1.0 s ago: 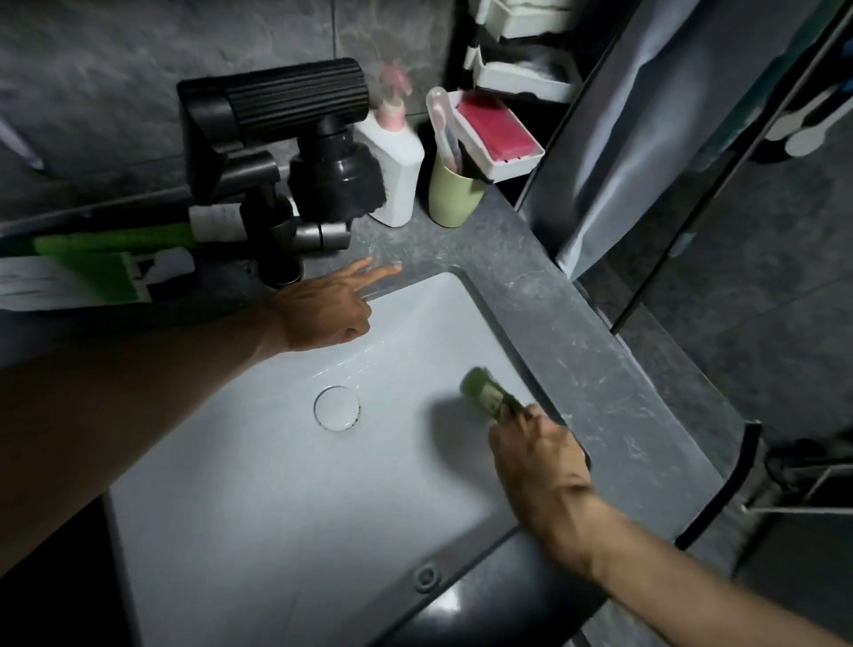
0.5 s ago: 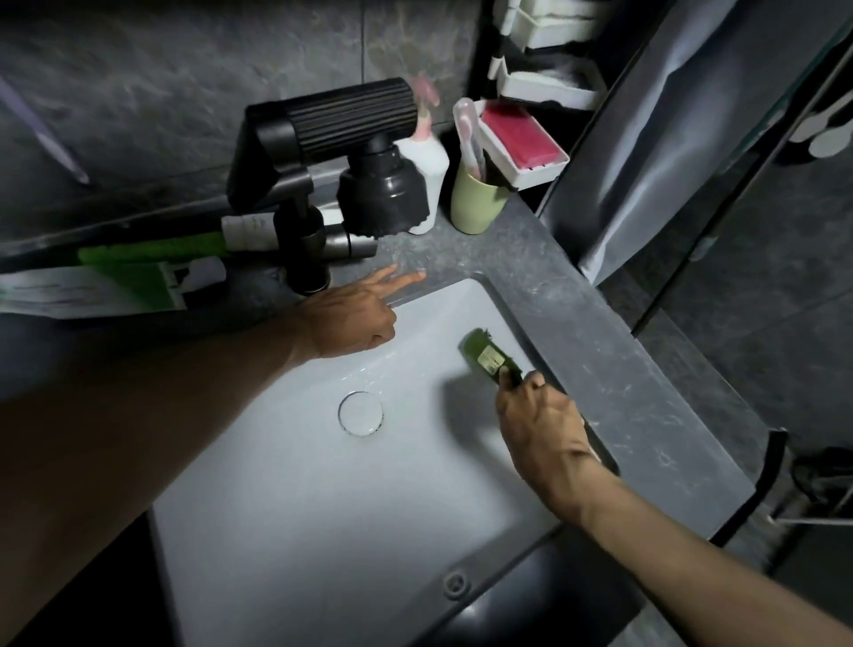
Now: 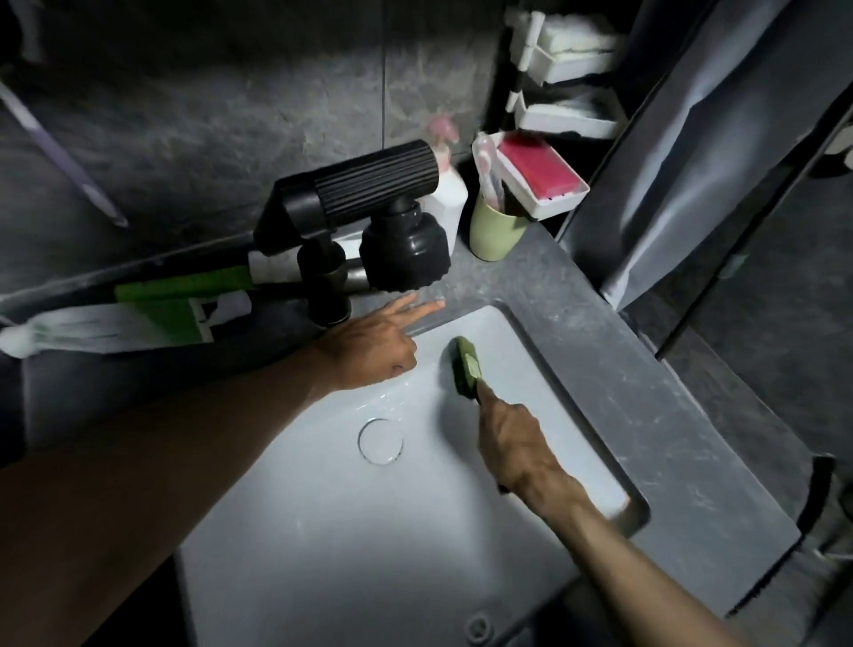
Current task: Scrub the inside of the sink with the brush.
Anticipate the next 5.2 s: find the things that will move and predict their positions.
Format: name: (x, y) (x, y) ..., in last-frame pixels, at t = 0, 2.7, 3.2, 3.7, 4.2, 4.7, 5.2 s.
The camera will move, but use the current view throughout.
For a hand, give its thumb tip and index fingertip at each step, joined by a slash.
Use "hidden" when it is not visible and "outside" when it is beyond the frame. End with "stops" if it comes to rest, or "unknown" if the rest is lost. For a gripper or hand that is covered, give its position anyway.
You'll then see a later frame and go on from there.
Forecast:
green scrub brush: (475, 384) (412, 370) (452, 349) (440, 360) (495, 339) (386, 378) (319, 435)
left hand: (399, 352)/(387, 369) (349, 357)/(376, 324) (333, 361)/(372, 330) (341, 365)/(371, 332) (312, 365)/(358, 339) (273, 421)/(285, 381) (194, 467)/(156, 422)
right hand: (497, 417)/(483, 386) (389, 385)/(388, 373) (436, 363)/(455, 335) (429, 379)/(448, 340) (506, 374)/(498, 327) (415, 408)/(405, 396) (359, 478)/(316, 425)

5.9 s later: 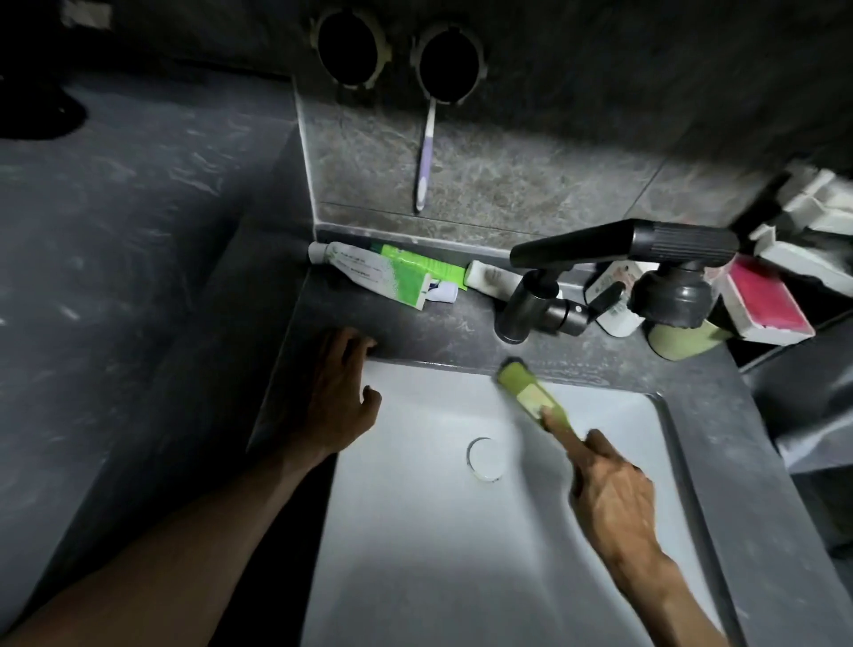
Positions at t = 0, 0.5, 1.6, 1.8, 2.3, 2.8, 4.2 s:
green scrub brush: (548, 412) (519, 412) (433, 387) (524, 411) (532, 419) (525, 406) (393, 440)
left hand: (370, 398)/(370, 355) (366, 401)/(370, 356) (363, 381)/(363, 342) (359, 376)/(358, 342) (355, 375)/(355, 348) (361, 373)/(358, 348) (315, 354)/(329, 346)
right hand: (585, 481)/(550, 410) (571, 462)/(512, 397) (451, 391)/(448, 383) (542, 431)/(540, 421) (542, 431)/(548, 431) (539, 421)/(548, 426) (395, 436)/(372, 443)

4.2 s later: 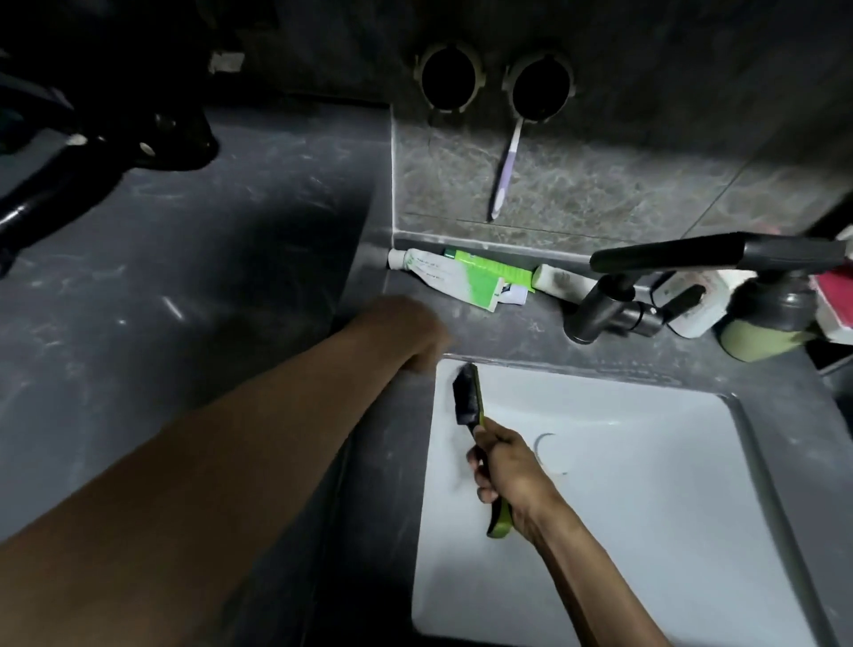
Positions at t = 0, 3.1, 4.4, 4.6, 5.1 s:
green scrub brush: (480, 434) (446, 516) (454, 582) outside (464, 607)
left hand: (408, 354)/(416, 347) (434, 356)/(428, 361) (386, 623)/(378, 533) outside/(371, 627) outside/(377, 624)
right hand: (481, 429)/(461, 435) (454, 527)/(434, 484) (462, 601)/(440, 596) outside (456, 598)/(453, 623)

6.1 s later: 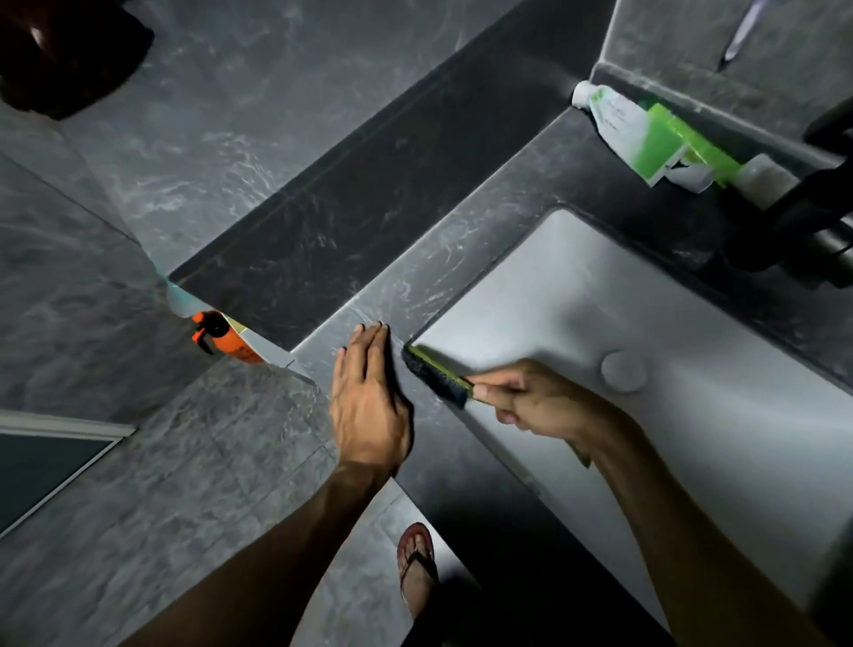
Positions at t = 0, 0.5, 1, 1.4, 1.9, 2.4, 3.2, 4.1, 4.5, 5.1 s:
green scrub brush: (468, 390) (484, 399) (469, 394) (468, 396) (488, 415) (505, 438) (544, 507) (643, 611) outside outside
left hand: (384, 393)/(378, 327) (382, 393)/(377, 325) (381, 395)/(376, 325) (381, 394)/(377, 325) (382, 391)/(380, 324) (387, 382)/(379, 328) (459, 400)/(510, 389) (479, 414)/(518, 415) (476, 417)/(520, 420) (609, 571)/(606, 569)
right hand: (479, 391)/(461, 377) (495, 396)/(480, 401) (478, 397)/(459, 398) (477, 400)/(460, 391) (503, 419)/(487, 413) (520, 441)/(507, 439) (566, 523)/(559, 504) outside/(657, 635) outside outside

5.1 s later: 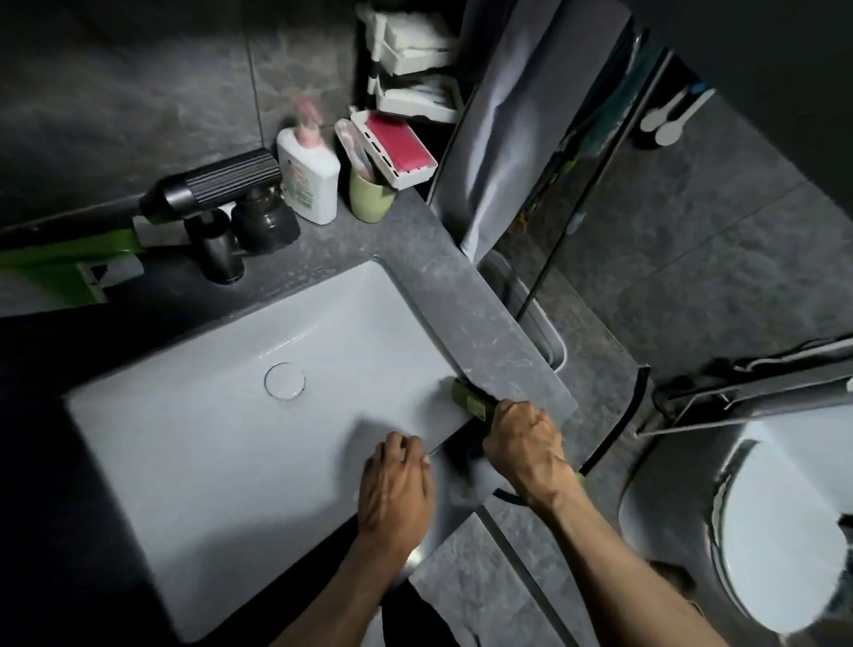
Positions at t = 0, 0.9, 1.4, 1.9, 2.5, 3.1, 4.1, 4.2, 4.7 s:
green scrub brush: (492, 414) (476, 374) (437, 323) (413, 301) (414, 319) (415, 324) (413, 325) (431, 360) (427, 365)
left hand: (422, 462)/(421, 459) (432, 451)/(425, 453) (433, 445)/(425, 452) (436, 444)/(424, 442) (436, 445)/(420, 443) (289, 344)/(309, 287) (323, 351)/(309, 347) stops
right hand: (500, 426)/(505, 416) (486, 394)/(492, 383) (443, 345)/(449, 337) (432, 319)/(425, 323) (417, 338)/(420, 343) (412, 344)/(413, 355) (414, 346)/(413, 354) (430, 385)/(426, 398) (431, 384)/(421, 402)

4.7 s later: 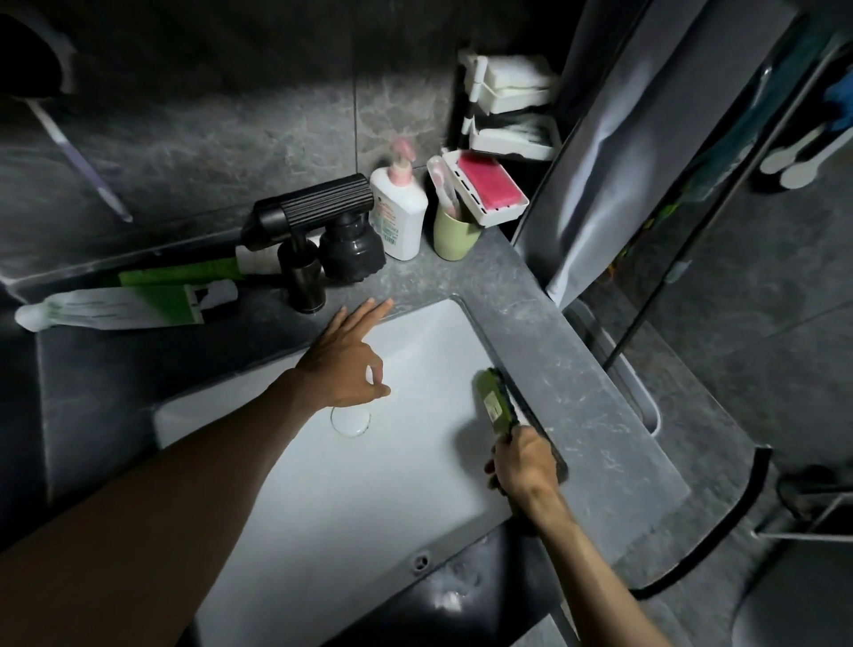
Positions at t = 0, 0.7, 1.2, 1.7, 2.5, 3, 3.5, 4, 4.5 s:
green scrub brush: (503, 418) (432, 393) (424, 434) (476, 439) (459, 440) (430, 563) (407, 536) (353, 477) (324, 461)
left hand: (393, 389)/(377, 387) (391, 389)/(379, 385) (383, 384)/(377, 385) (397, 419)/(405, 409) (330, 565)/(339, 549) (326, 577)/(343, 563) (325, 578)/(337, 571) (323, 578)/(334, 567) (336, 556)/(331, 529)
right hand: (506, 441)/(493, 461) (434, 410)/(430, 414) (435, 448)/(432, 450) (473, 447)/(479, 456) (469, 443)/(475, 437) (439, 556)/(455, 554) (424, 521)/(414, 525) (390, 467)/(384, 468) (378, 458)/(353, 439)

